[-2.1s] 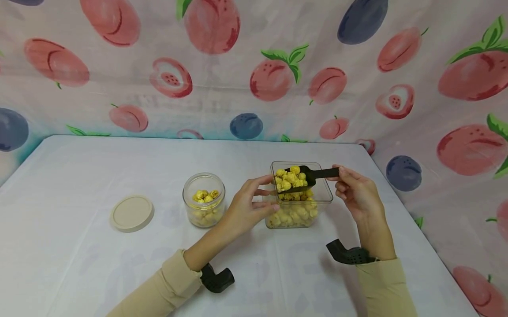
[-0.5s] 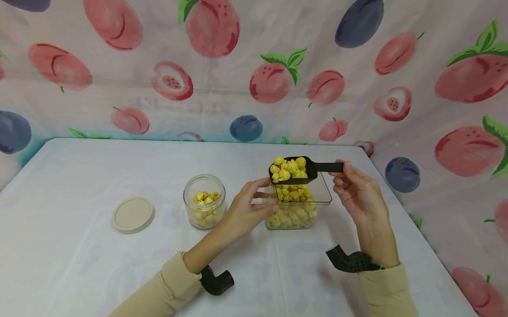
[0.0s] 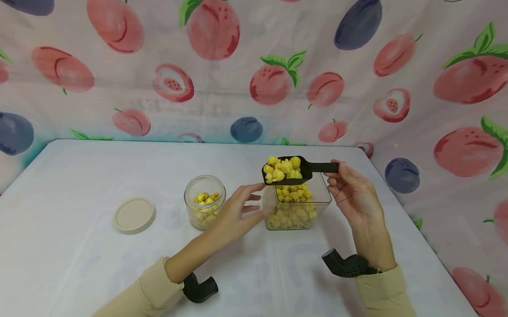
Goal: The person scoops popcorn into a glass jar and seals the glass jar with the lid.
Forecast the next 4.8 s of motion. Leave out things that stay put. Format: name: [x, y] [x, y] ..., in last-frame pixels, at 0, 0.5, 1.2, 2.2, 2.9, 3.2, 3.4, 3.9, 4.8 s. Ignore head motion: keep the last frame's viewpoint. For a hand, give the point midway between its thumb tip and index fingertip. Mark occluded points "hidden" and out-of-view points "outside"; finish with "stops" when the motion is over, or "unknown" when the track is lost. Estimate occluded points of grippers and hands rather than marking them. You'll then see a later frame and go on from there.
black plastic scoop: [306, 169] [293, 170] [270, 174] [251, 183] stops
left hand: [268, 197] [242, 205] [197, 194] [197, 200] stops
right hand: [337, 163] [328, 165] [306, 171] [284, 180] [282, 181] [282, 180] stops

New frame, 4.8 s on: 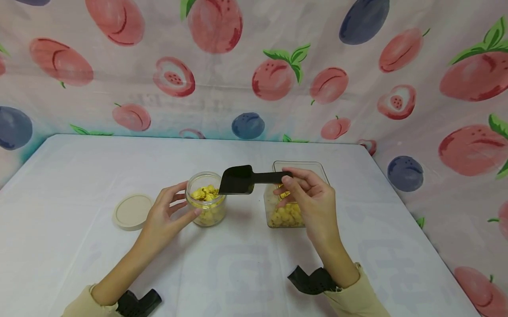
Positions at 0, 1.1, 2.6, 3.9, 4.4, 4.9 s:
black plastic scoop: [249, 179] [312, 157] [324, 175] [321, 180] [319, 179] [316, 179]
left hand: [198, 197] [215, 194] [280, 193] stops
right hand: [285, 174] [354, 152] [335, 158] [329, 164] [323, 167] [320, 166]

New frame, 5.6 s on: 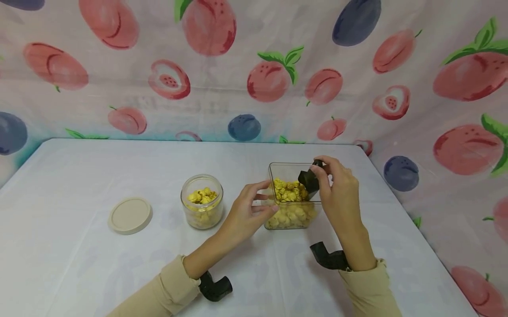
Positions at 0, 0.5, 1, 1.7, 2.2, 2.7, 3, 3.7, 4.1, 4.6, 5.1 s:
black plastic scoop: [310, 179] [316, 179] [306, 183] [309, 179] [307, 181] [298, 188] [298, 188] [299, 184] [296, 186] [301, 180] [303, 176]
right hand: [317, 164] [325, 162] [315, 166] [334, 160] [336, 161] [317, 169] [316, 169] [320, 168] [318, 169] [327, 167] [332, 165]

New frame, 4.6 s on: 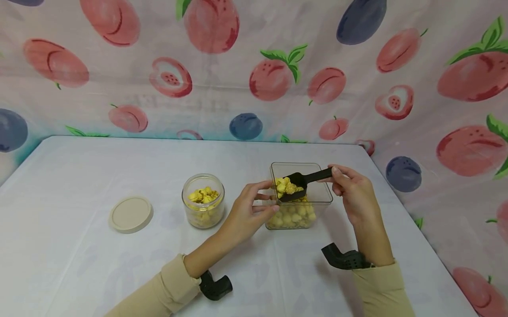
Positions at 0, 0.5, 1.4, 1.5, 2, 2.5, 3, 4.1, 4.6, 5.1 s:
black plastic scoop: [303, 180] [306, 176] [303, 175] [305, 175] [308, 175] [308, 183] [309, 180] [313, 165] [299, 165] [276, 169]
right hand: [330, 167] [335, 166] [332, 165] [333, 165] [338, 167] [336, 170] [337, 171] [350, 162] [338, 162] [316, 168]

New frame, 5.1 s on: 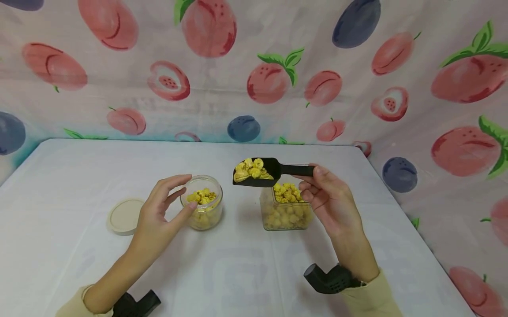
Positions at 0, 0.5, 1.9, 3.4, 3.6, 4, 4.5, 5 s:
black plastic scoop: [273, 170] [258, 178] [245, 184] [244, 184] [247, 182] [269, 172] [304, 162] [314, 170]
left hand: [196, 191] [191, 197] [194, 199] [194, 200] [193, 199] [189, 196] [219, 202] [261, 199]
right hand: [313, 169] [295, 175] [279, 182] [279, 181] [284, 177] [310, 166] [343, 155] [346, 157]

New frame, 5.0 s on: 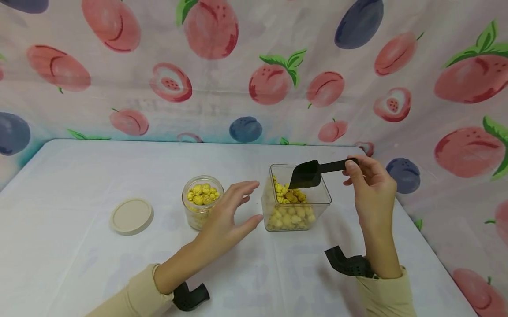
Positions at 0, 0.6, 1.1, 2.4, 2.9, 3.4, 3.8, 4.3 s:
black plastic scoop: [316, 171] [308, 185] [298, 188] [295, 185] [294, 179] [301, 174] [304, 175] [308, 174]
left hand: [262, 200] [275, 195] stops
right hand: [348, 158] [331, 167] [323, 171] [322, 167] [322, 166] [334, 163] [335, 165] [340, 164]

